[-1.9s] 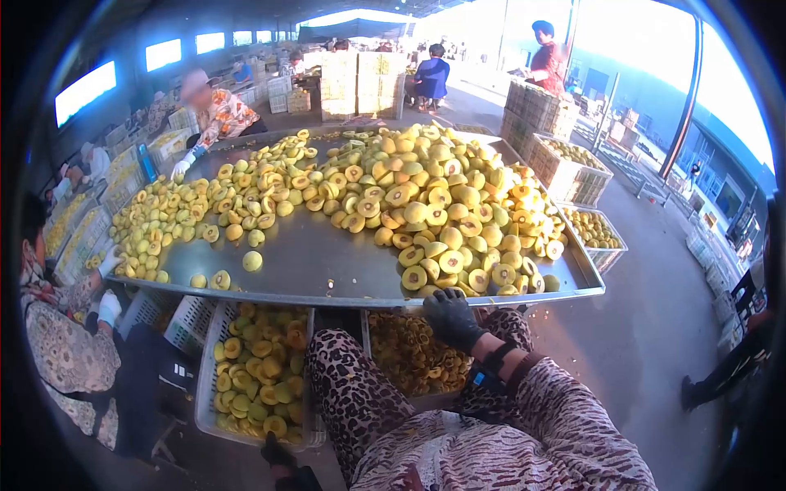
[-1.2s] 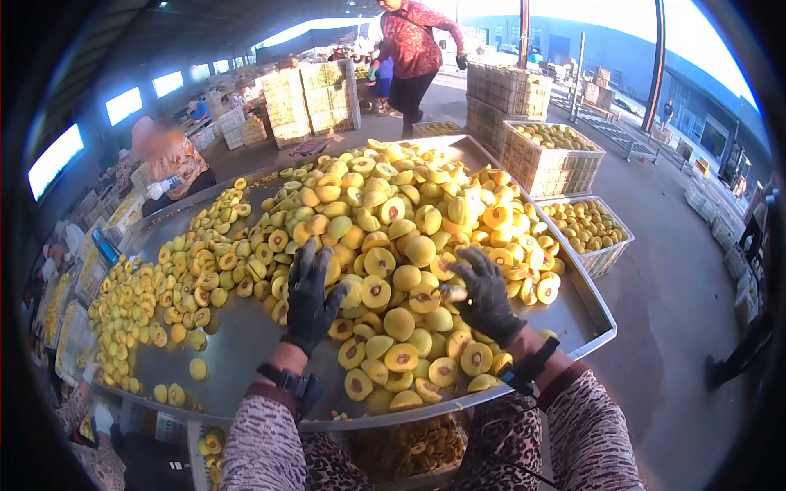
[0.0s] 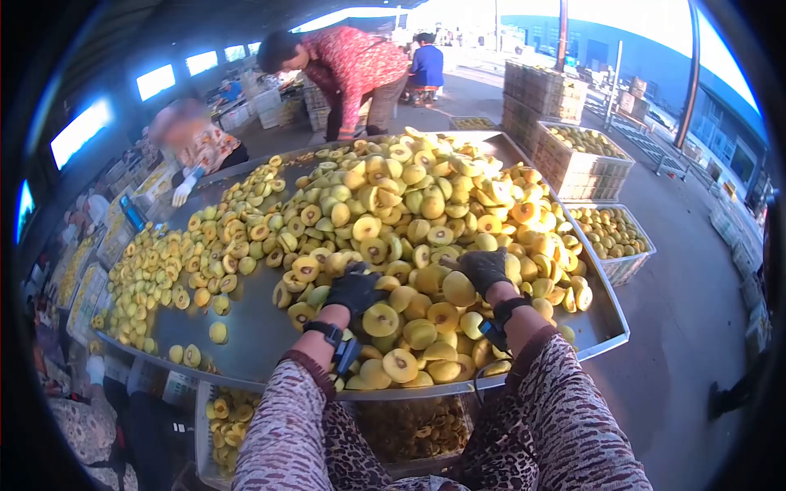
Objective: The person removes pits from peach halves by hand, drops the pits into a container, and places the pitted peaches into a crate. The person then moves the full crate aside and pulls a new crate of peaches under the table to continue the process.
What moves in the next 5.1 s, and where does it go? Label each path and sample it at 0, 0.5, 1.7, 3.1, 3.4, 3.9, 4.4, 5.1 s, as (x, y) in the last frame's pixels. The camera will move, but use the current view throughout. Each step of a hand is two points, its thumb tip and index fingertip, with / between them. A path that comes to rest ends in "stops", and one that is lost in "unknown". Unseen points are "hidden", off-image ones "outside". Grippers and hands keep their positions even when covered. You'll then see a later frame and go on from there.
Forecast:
small pitting knife: (450, 263) (519, 189) (444, 280) (415, 424) (442, 417) (440, 427) (446, 427) (433, 427)
yellow peach half: hidden hidden hidden (385, 403) (425, 403) (430, 416) (442, 432) hidden
left hand: (384, 294)/(377, 277) (458, 200)/(452, 178) (445, 330)/(440, 315) (355, 400)/(384, 389) (417, 419)/(408, 390) (401, 409)/(421, 390) (422, 423)/(437, 413) (246, 404)/(238, 396)
right hand: (455, 266)/(464, 269) (511, 203)/(517, 201) (456, 295)/(458, 280) (411, 436)/(412, 424) (436, 438)/(437, 428) (428, 440)/(429, 430) (424, 436)/(424, 422) (424, 440)/(437, 436)

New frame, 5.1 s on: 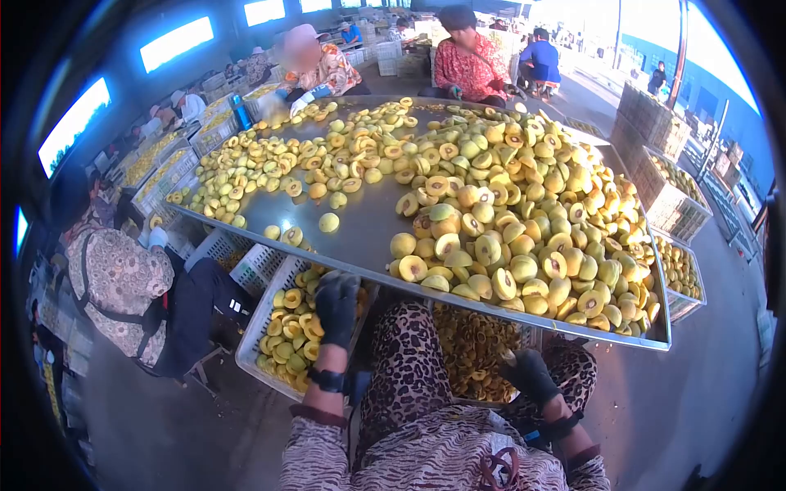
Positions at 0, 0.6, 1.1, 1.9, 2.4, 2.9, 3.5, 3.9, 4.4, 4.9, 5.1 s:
small pitting knife: (508, 357) (509, 330) (519, 339) (551, 347) (533, 344) (484, 381) (492, 360) (490, 348) (533, 357) (481, 357) (496, 350)
yellow peach half: hidden (424, 269) (504, 319) (546, 331) (540, 330) (426, 314) hidden hidden hidden hidden hidden
left hand: (360, 280)/(349, 273) (435, 273)/(425, 258) (483, 307)/(506, 307) (530, 305)/(551, 306) (540, 317)/(539, 311) (389, 288)/(425, 296) (305, 334)/(284, 328) (317, 287)/(304, 278) (336, 276)/(331, 272) (368, 238)/(359, 222) (488, 264)/(486, 236)
right hand: (497, 368)/(507, 368) (488, 338)/(485, 334) (511, 346)/(507, 333) (548, 359)/(544, 353) (530, 356)/(518, 352) (494, 386)/(492, 388) (492, 367)/(497, 378) (487, 360)/(491, 362) (530, 360)/(532, 362) (474, 369)/(482, 361) (484, 362)/(492, 354)

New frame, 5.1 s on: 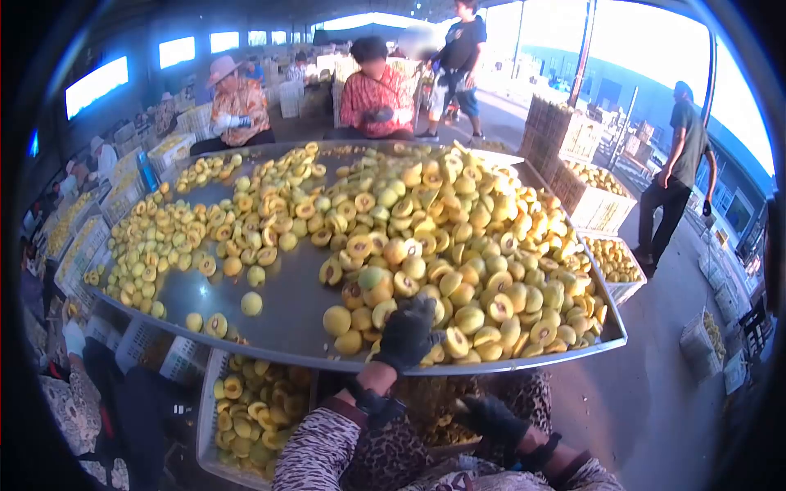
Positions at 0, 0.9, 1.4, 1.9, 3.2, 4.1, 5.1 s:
small pitting knife: (462, 405) (534, 354) (513, 385) (522, 384) (510, 381) (491, 377) (483, 387)
greenish-yellow peach half: hidden (513, 370) (503, 368) (508, 376) (502, 362) (494, 361) (504, 373)
left hand: (433, 326)/(425, 297) (504, 358)/(505, 341) (487, 359)/(495, 343) (505, 373)/(502, 354) (477, 341)/(492, 341) (469, 343)/(484, 343) (486, 348)/(497, 350)
right hand: (454, 419)/(459, 409) (521, 366)/(517, 354) (512, 399)/(509, 391) (524, 398)/(507, 389) (502, 392)/(500, 370) (487, 389)/(477, 374) (477, 397)/(470, 387)

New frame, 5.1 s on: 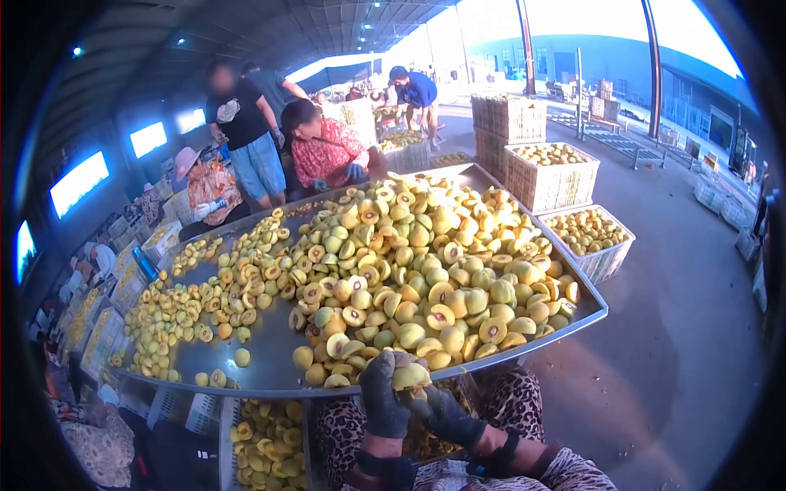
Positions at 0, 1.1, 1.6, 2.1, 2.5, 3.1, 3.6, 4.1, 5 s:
small pitting knife: (418, 394) hidden hidden (453, 404) (424, 423) (429, 411) (417, 414) (438, 411) (431, 404)
greenish-yellow peach half: (410, 378) (425, 389) (438, 413) (384, 373) (348, 381) hidden hidden hidden hidden
yellow peach half: (303, 357) (303, 357) (303, 357) (303, 357) (303, 357) (303, 357) (303, 357) (308, 347) (410, 388)
left hand: (381, 358)/(402, 359) (391, 367)/(416, 371) (440, 392)/(438, 393) (344, 372)/(371, 353) (315, 386)/(334, 362) outside/(300, 490) (298, 479)/(294, 482) (314, 343)/(303, 335) (372, 376)/(407, 367)
right hand: (410, 404)/(407, 396) (421, 409)/(405, 406) (446, 442)/(441, 437) (444, 415)/(435, 416) (421, 433)/(431, 435) (428, 418)/(433, 424) (415, 427)/(427, 424) (435, 421)/(444, 418) (432, 413)/(433, 421)

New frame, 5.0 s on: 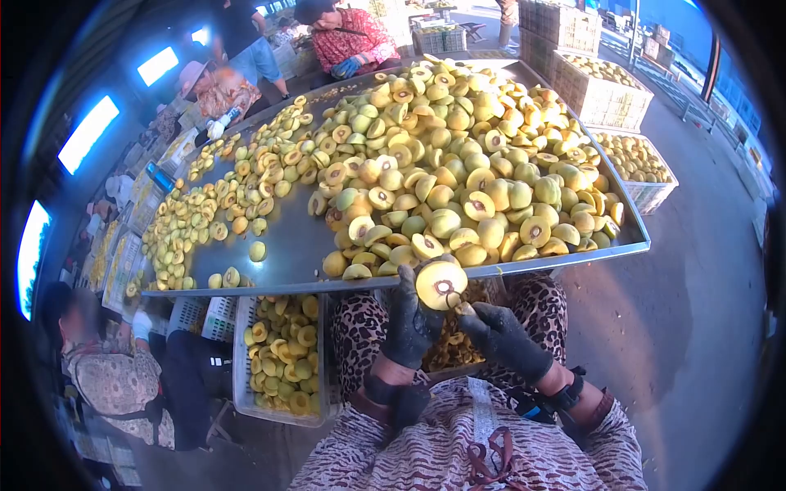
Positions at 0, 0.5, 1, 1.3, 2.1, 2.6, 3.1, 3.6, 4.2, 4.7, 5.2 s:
small pitting knife: (462, 307) (452, 314) (455, 335) (457, 304) hidden hidden (403, 365) (473, 318) (469, 332) (469, 334) (456, 329)
yellow peach half: (441, 285) (440, 309) (444, 326) (436, 286) (474, 349) (519, 349) (302, 364) (270, 395) (286, 399) (304, 391) hidden
left hand: (397, 267)/(439, 259) (410, 275)/(439, 277) (425, 287)/(449, 307) (384, 278)/(425, 265) (443, 344)/(466, 313) (484, 289)/(515, 320) (264, 349)/(298, 349) (246, 412)/(257, 389) (283, 399)/(272, 393) (304, 394)/(291, 391) (283, 314)/(280, 314)
right hand: (463, 319)/(461, 328) (454, 327)/(461, 328) (456, 348)/(461, 351) (452, 318)/(443, 317) (440, 358)/(429, 311) (474, 357)/(453, 327) (430, 382)/(418, 361) (477, 323)/(481, 323) (469, 343)/(475, 336) (468, 347)/(469, 335) (455, 341)/(464, 333)

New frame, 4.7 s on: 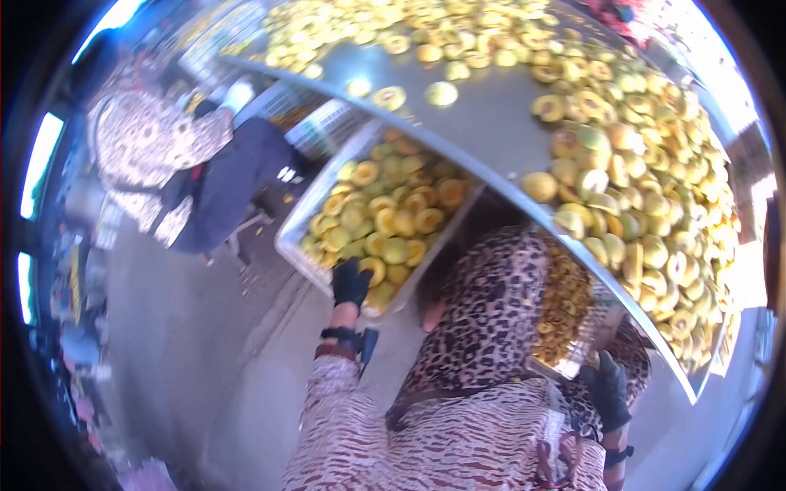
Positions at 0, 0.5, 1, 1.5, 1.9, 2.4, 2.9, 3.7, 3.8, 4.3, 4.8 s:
small pitting knife: (593, 360) (590, 347) (647, 372) (673, 318) (651, 343) (661, 343) (649, 330) (629, 322) (631, 324) (634, 345) hidden
yellow peach half: hidden hidden hidden (662, 317) (662, 324) (671, 336) (662, 322) (668, 326) (668, 326) (684, 365) (679, 360)
left hand: (369, 274)/(355, 260) (456, 195)/(449, 191) (637, 277)/(649, 257) (665, 316)/(672, 297) (664, 293)/(674, 298) (680, 318)/(681, 305) (666, 304)/(670, 297) (677, 296)/(675, 308) (676, 293)/(676, 306) (698, 340)/(693, 343) (687, 304)/(689, 337)
right hand: (584, 369)/(592, 360) (582, 356)/(591, 356) (636, 374)/(633, 372) (662, 320)/(657, 312) (645, 355)/(648, 347) (653, 356)/(652, 344) (638, 341)/(643, 330) (614, 340)/(622, 325) (619, 339)/(625, 323) (626, 356)/(625, 338) (646, 394)/(640, 380)

